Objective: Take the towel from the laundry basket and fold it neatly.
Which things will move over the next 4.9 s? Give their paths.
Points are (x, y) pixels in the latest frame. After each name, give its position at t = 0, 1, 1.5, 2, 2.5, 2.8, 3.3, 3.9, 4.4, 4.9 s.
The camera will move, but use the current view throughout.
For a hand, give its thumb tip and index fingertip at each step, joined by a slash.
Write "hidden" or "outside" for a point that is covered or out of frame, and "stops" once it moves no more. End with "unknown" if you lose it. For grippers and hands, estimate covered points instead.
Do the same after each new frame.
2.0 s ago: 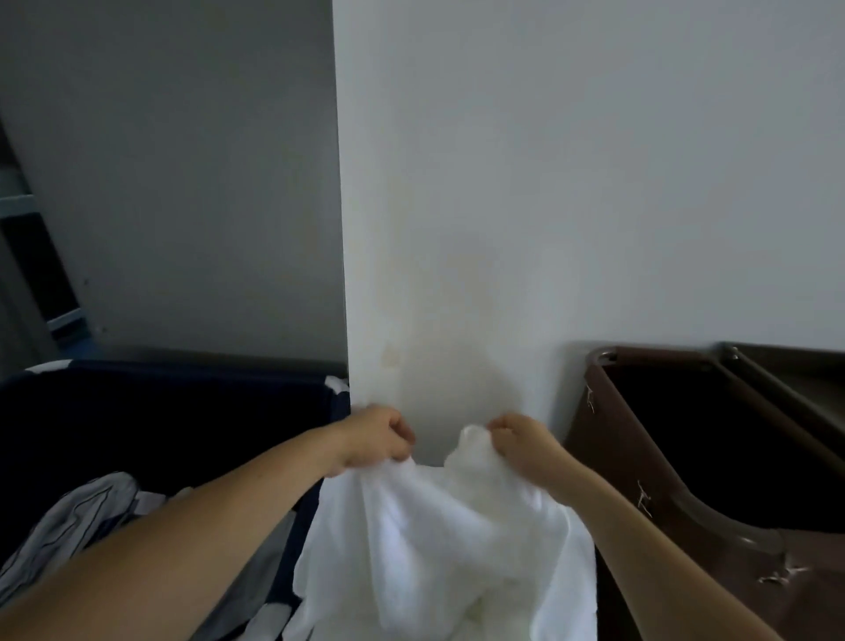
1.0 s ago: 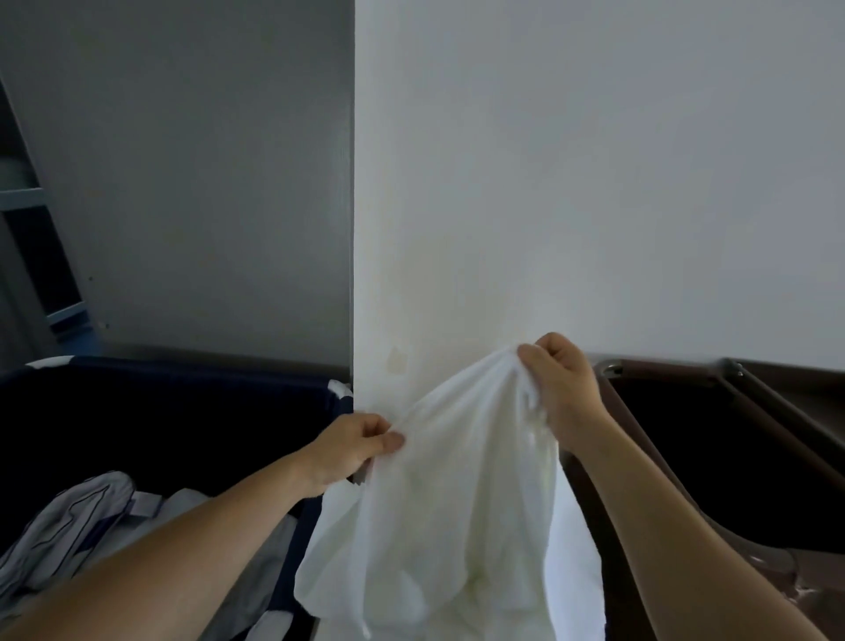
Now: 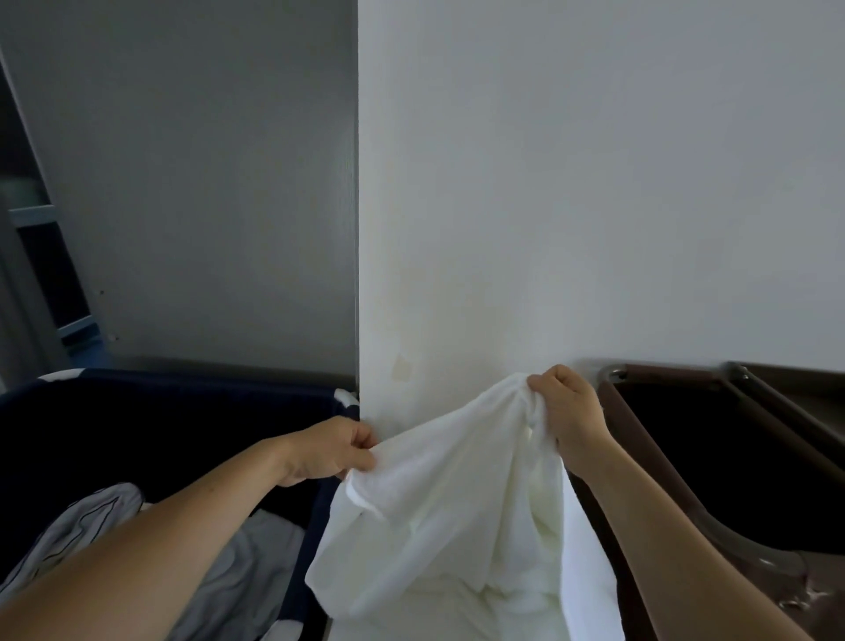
white towel: (462, 515) (441, 563) (444, 557) (433, 530) (434, 536) (420, 460) (439, 456) (450, 427) (444, 456) (416, 483)
left hand: (372, 465)/(377, 467) (441, 419)/(452, 420) (420, 425)/(421, 398) (416, 404)/(414, 398) (403, 400)/(407, 415) (314, 263)/(323, 284) (262, 258)/(271, 282) (265, 223)/(273, 242) (264, 261)/(268, 276) (279, 253)/(286, 278)
right hand: (530, 384)/(551, 398) (444, 442)/(438, 434) (452, 433)/(457, 410) (413, 401)/(433, 405) (406, 438)/(420, 425) (449, 365)/(456, 347) (494, 349)/(517, 342) (552, 288)/(577, 298) (529, 359)/(536, 361) (541, 451)/(522, 434)

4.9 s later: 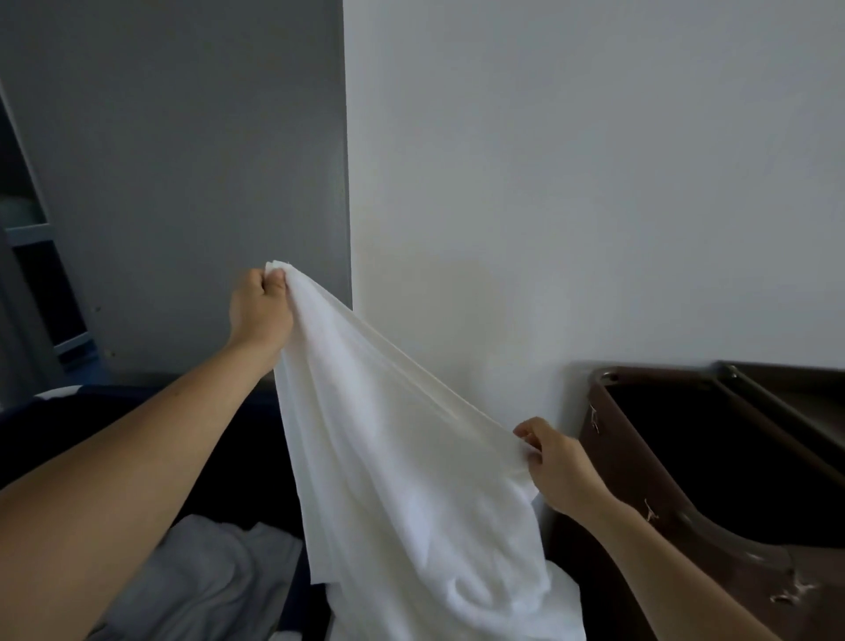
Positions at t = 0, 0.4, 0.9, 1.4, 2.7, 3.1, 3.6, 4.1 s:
white towel: (409, 489) (405, 484) (382, 498) (405, 484) (394, 484) (401, 486) (433, 486) (426, 487)
left hand: (271, 268)/(278, 291) (271, 260)/(278, 288) (272, 266)/(280, 293) (224, 295)/(232, 312) (339, 255)/(337, 281) (298, 262)/(297, 281) (280, 302)/(279, 321) (270, 305)/(280, 315)
right hand: (532, 454)/(513, 438) (504, 466)/(466, 447) (412, 534)/(390, 488) (509, 449)/(529, 465) (452, 528)/(444, 511) (484, 500)/(495, 513) (552, 443)/(552, 448) (553, 465)/(559, 464)

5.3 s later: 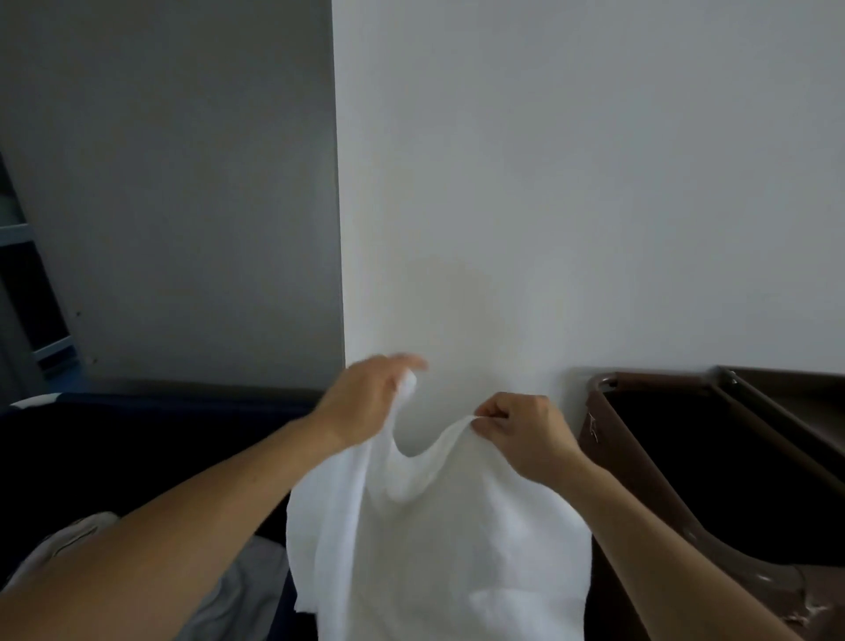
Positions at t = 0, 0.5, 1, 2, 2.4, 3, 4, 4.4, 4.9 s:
white towel: (442, 542) (440, 559) (431, 453) (428, 565) (431, 606) (421, 595) (426, 560) (434, 548) (447, 609)
left hand: (392, 377)/(421, 361) (453, 448)/(442, 454) (381, 257)/(378, 268) (435, 407)/(434, 414) (443, 436)/(437, 440) (376, 419)/(371, 419) (346, 413)/(338, 426) (254, 384)/(260, 378) (458, 474)/(449, 489)
right hand: (473, 420)/(474, 419) (444, 446)/(445, 442) (502, 351)/(525, 341) (451, 467)/(435, 460) (443, 479)/(458, 467) (467, 568)/(501, 583) (552, 459)/(552, 451) (636, 482)/(638, 486) (469, 481)/(467, 497)

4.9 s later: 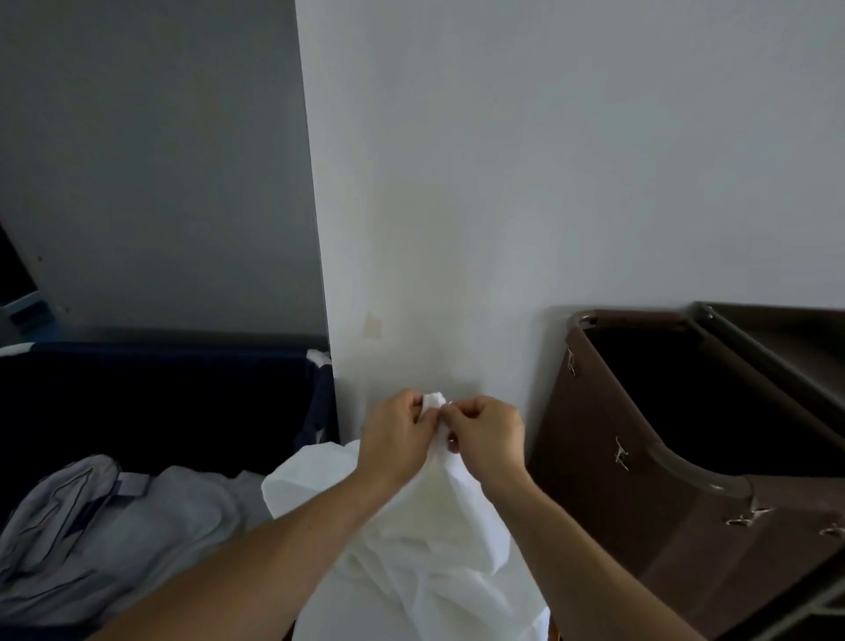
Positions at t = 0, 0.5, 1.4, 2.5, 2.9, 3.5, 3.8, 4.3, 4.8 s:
white towel: (422, 522) (420, 540) (407, 525) (325, 404) (385, 369) (523, 603) outside hidden (429, 635)
left hand: (435, 403)/(426, 418) (428, 418)/(425, 439) (308, 472)/(322, 457) (138, 255)/(143, 267) (177, 113)/(186, 126) outside unknown
right hand: (445, 410)/(443, 424) (441, 434)/(432, 443) (456, 444)/(435, 412) (442, 277)/(452, 273) (592, 120)/(607, 102) outside unknown

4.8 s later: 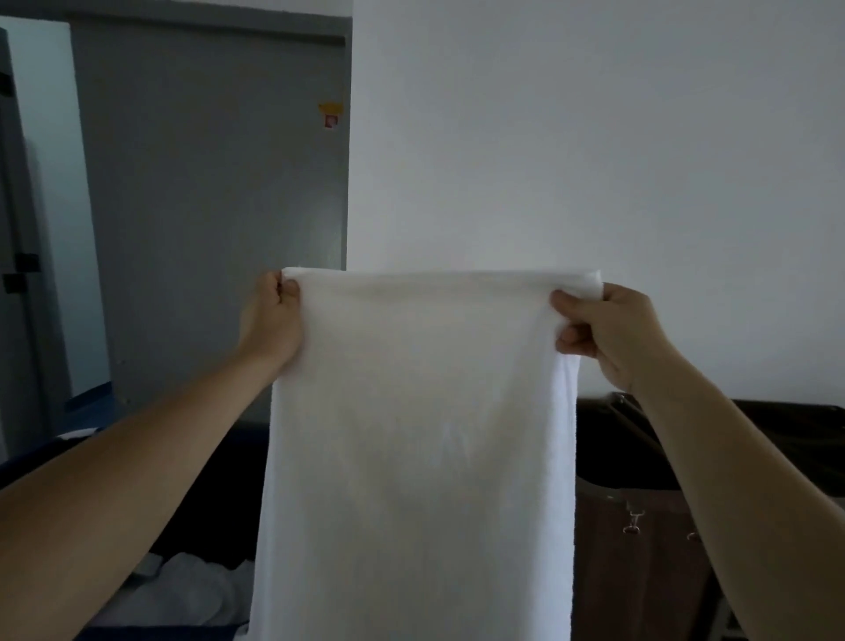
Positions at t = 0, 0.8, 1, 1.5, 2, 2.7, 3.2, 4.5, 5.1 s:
white towel: (422, 456) (440, 326) (419, 446) (409, 613) (420, 631) (422, 633) outside (419, 608) (420, 419)
left hand: (285, 278)/(291, 278) (310, 221)/(318, 224) (275, 345)/(290, 343) (284, 502)/(295, 501) (346, 536)/(346, 547) (360, 541)/(349, 544) (355, 585)/(337, 579) (345, 591)/(332, 606) (356, 390)/(355, 395)
right hand: (550, 302)/(556, 301) (551, 253)/(556, 261) (534, 375)/(542, 386) (520, 527)/(522, 528) (492, 559)/(499, 569) (488, 545)/(492, 560) (498, 591)/(508, 601) (486, 599)/(495, 604) (480, 401)/(483, 405)

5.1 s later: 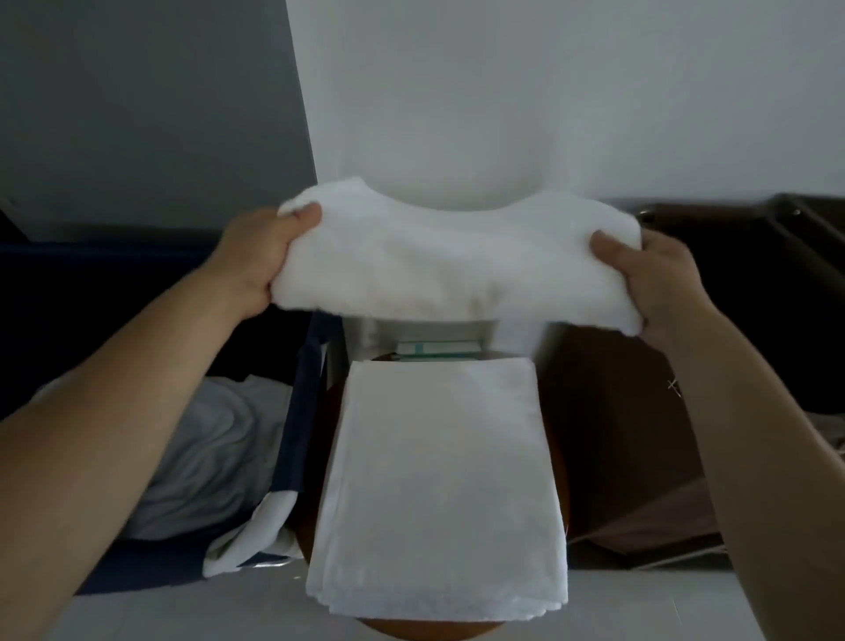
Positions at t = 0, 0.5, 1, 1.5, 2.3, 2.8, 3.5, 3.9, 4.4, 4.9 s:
white towel: (456, 262) (446, 453) (445, 472) (446, 462) stops
second white towel: (205, 436) (205, 436) (205, 436) (205, 436) (205, 436) (205, 436) (205, 436) (205, 436) (160, 396) (150, 342)
left hand: (322, 210)/(322, 220) (343, 477)/(326, 491) (340, 501)/(318, 520) (437, 503)/(420, 450) (408, 464)/(387, 420) (292, 402)/(265, 365) (169, 422)/(164, 407) (186, 445)/(185, 434) (181, 459)/(172, 412) (218, 376)/(211, 374)
right hand: (589, 236)/(593, 242) (536, 491)/(557, 501) (539, 515)/(560, 535) (462, 502)/(476, 454) (476, 438)/(492, 401) (337, 404)/(349, 362) (206, 442)/(215, 403) (210, 471)/(217, 429) (201, 429)/(201, 421) (189, 329)/(193, 306)

